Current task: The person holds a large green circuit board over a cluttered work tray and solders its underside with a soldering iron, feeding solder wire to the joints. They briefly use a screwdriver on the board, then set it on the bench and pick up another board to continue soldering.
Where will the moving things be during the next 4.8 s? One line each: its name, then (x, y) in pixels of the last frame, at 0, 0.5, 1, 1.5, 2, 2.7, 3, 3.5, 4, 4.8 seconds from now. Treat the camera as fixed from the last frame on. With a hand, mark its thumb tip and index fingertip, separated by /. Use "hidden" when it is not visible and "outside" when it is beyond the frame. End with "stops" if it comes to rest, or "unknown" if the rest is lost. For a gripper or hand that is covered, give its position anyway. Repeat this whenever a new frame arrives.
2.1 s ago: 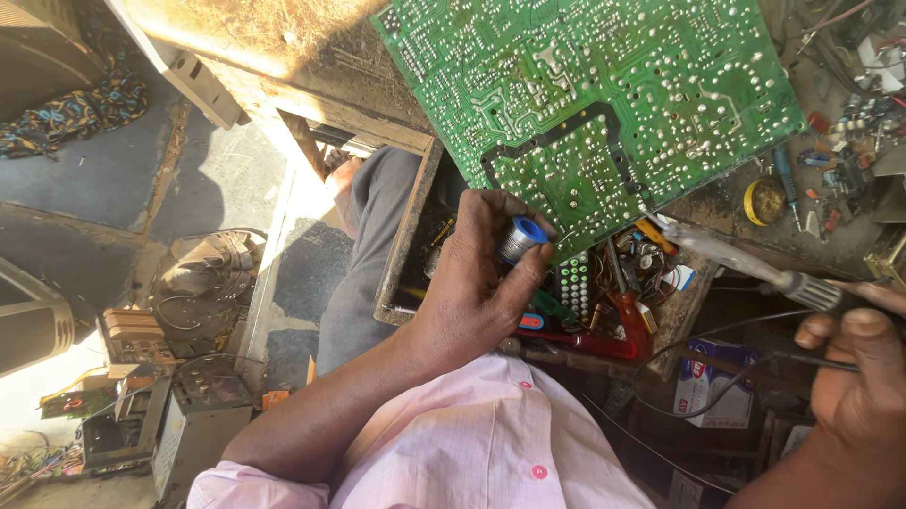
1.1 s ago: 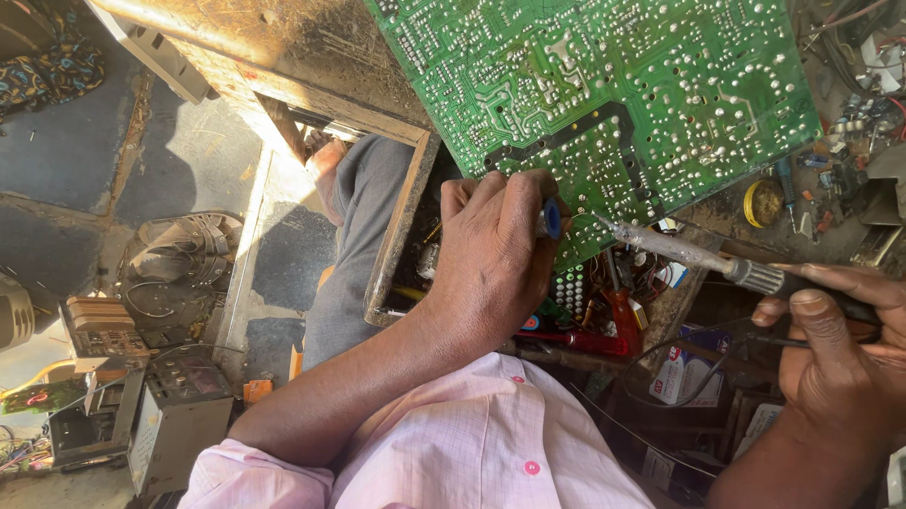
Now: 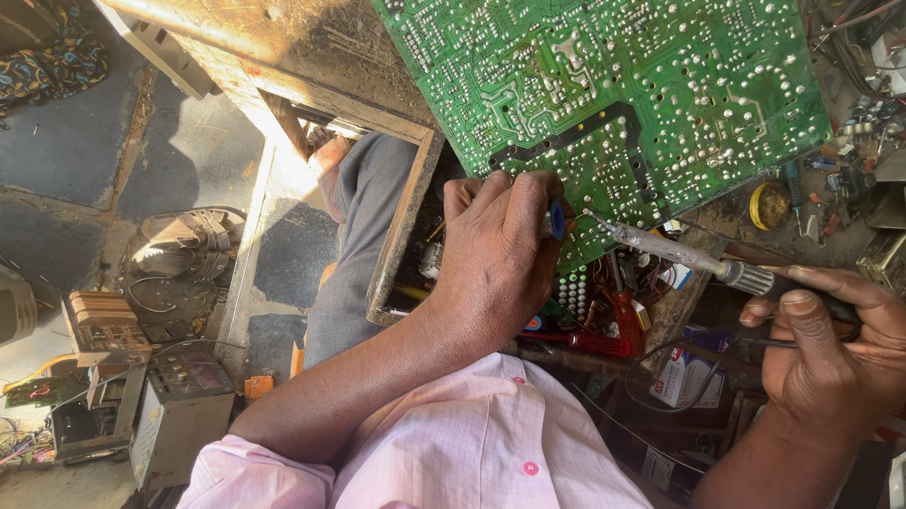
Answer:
soldering iron: (733, 273) (734, 272) (723, 266) (718, 264) (744, 270) (768, 285) (809, 296) (878, 321) (788, 281) (770, 255)
blue spool of solder wire: (552, 219) (551, 219) (551, 219) (550, 218) (528, 224) (491, 307) hidden hidden hidden hidden
left hand: (544, 244)/(558, 188) (544, 243)/(558, 187) (549, 236)/(557, 194) (541, 235)/(555, 191) (543, 232)/(532, 197) (496, 324)/(507, 283) (536, 317)/(547, 274) (532, 284)/(546, 265) (517, 285)/(522, 219) (520, 237)/(508, 233)
right hand: (791, 296)/(800, 297) (796, 294)/(800, 298) (792, 278)/(785, 285) (787, 276)/(781, 279) (816, 288)/(796, 281) (839, 315)/(809, 304) (874, 329)/(854, 328) outside (871, 314)/(872, 309) (844, 267)/(856, 273)

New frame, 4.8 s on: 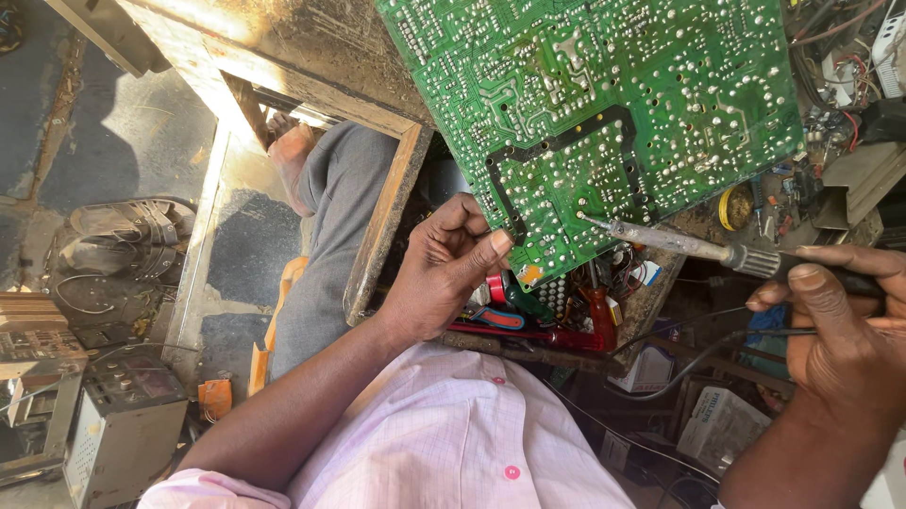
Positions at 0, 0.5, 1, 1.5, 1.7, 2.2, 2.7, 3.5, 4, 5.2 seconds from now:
soldering iron: (739, 257) (742, 262) (741, 286) (749, 281) (757, 282) (740, 292) (730, 293) (727, 291) (734, 273) (737, 252)
left hand: (508, 238)/(496, 234) (507, 245)/(504, 229) (508, 246)/(506, 229) (511, 248)/(512, 226) (514, 247)/(519, 225) (515, 252)/(528, 221) stops
right hand: (805, 270)/(815, 275) (809, 284)/(820, 273) (806, 332)/(816, 321) (807, 313)/(820, 298) (811, 320)/(826, 290) (779, 320)/(801, 313) (762, 319)/(780, 306) (761, 319)/(781, 308) (770, 293)/(788, 278) (776, 276)/(783, 255)

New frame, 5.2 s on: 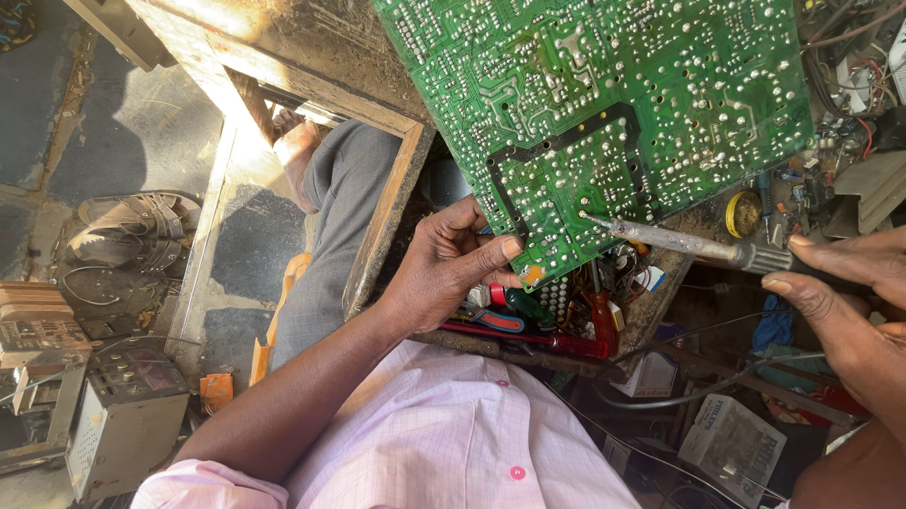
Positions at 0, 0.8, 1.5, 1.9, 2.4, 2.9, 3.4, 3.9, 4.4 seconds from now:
soldering iron: (743, 256) (721, 254) (715, 252) (709, 254) (707, 255) (699, 257) stops
left hand: (514, 245)/(524, 218) (508, 231)/(524, 220) (531, 229)/(533, 222) (529, 217)/(539, 216) (543, 211)/(544, 199) (553, 205)/(550, 198) (545, 197)/(540, 190) (536, 201)/(536, 191) (534, 200)/(546, 187)
right hand: (784, 281)/(791, 260) (758, 275)/(780, 260) (745, 270)/(768, 249) (743, 271)/(763, 253) (741, 276)/(759, 254) (732, 276)/(754, 249) (726, 283)/(754, 259) stops

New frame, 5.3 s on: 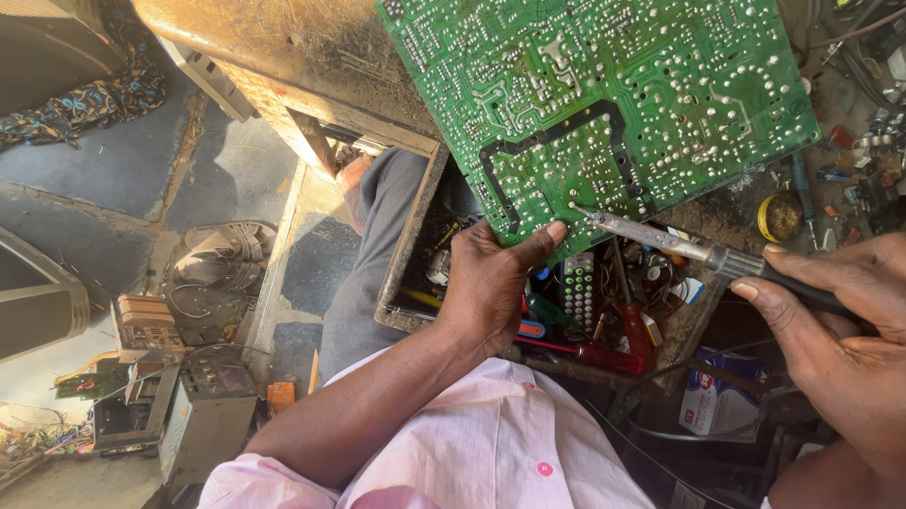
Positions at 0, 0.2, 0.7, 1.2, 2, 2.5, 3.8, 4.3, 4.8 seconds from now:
left hand: (558, 229)/(557, 214) (556, 230)/(551, 211) (562, 228)/(560, 210) (563, 228)/(560, 214) (566, 233)/(566, 218) (571, 229)/(569, 212) (563, 237)/(552, 200) (574, 267)/(577, 221) (572, 252)/(567, 214)

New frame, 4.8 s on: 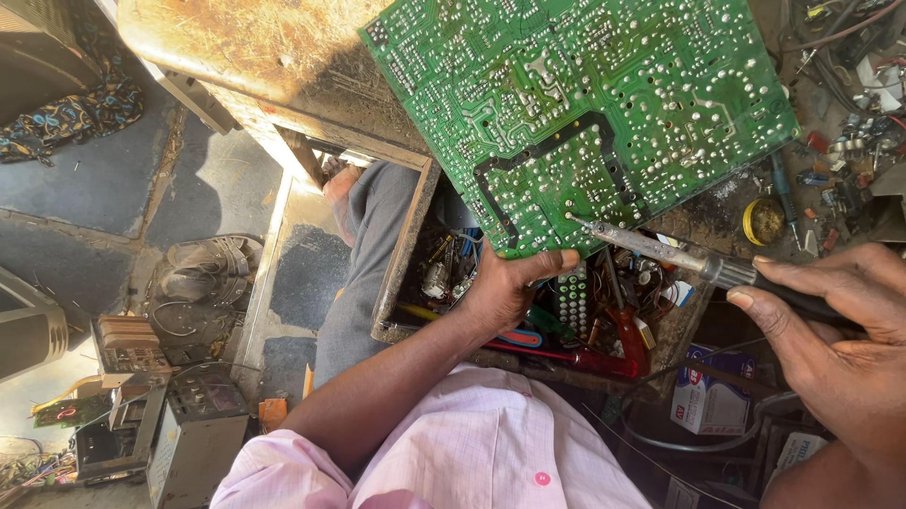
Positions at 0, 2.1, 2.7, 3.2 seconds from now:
large green circuit board with brown component side: (575, 86) (556, 75) stops
gray cylindrical capacitor: hidden (442, 330) (443, 318) (549, 312)
left hand: (564, 260)/(557, 222) (417, 305)/(437, 296) (415, 293)/(450, 289) (520, 290)/(552, 290)
right hand: (749, 284)/(764, 270) (882, 431)/(904, 429) (879, 305)/outside (771, 299)/(798, 273)

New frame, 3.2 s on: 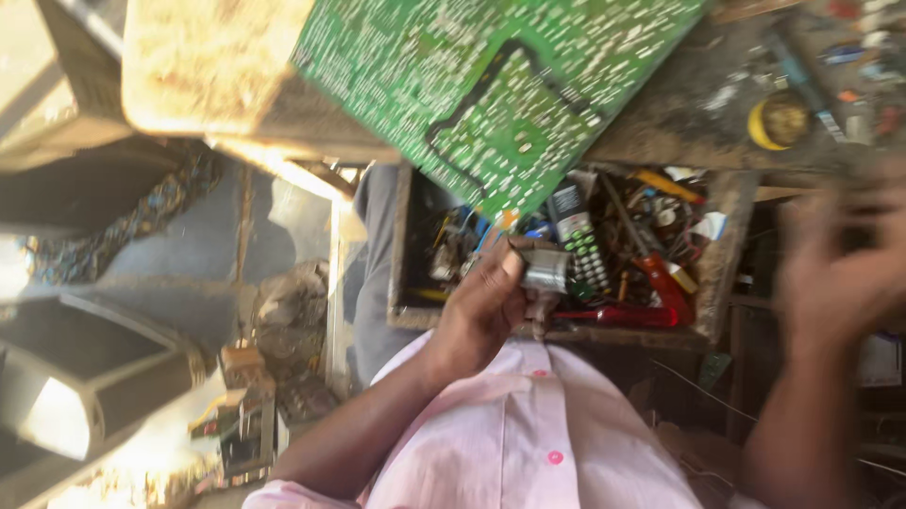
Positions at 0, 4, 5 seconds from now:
large green circuit board with brown component side: (495, 35) (495, 35) outside
long red screwdriver: (580, 315) (566, 315) (562, 256)
left hand: (506, 253)/(548, 248) (287, 41)/(245, 4) (379, 100)/(367, 48)
right hand: (820, 206)/(855, 168) (622, 334)/(609, 306) (613, 341)/(625, 303)

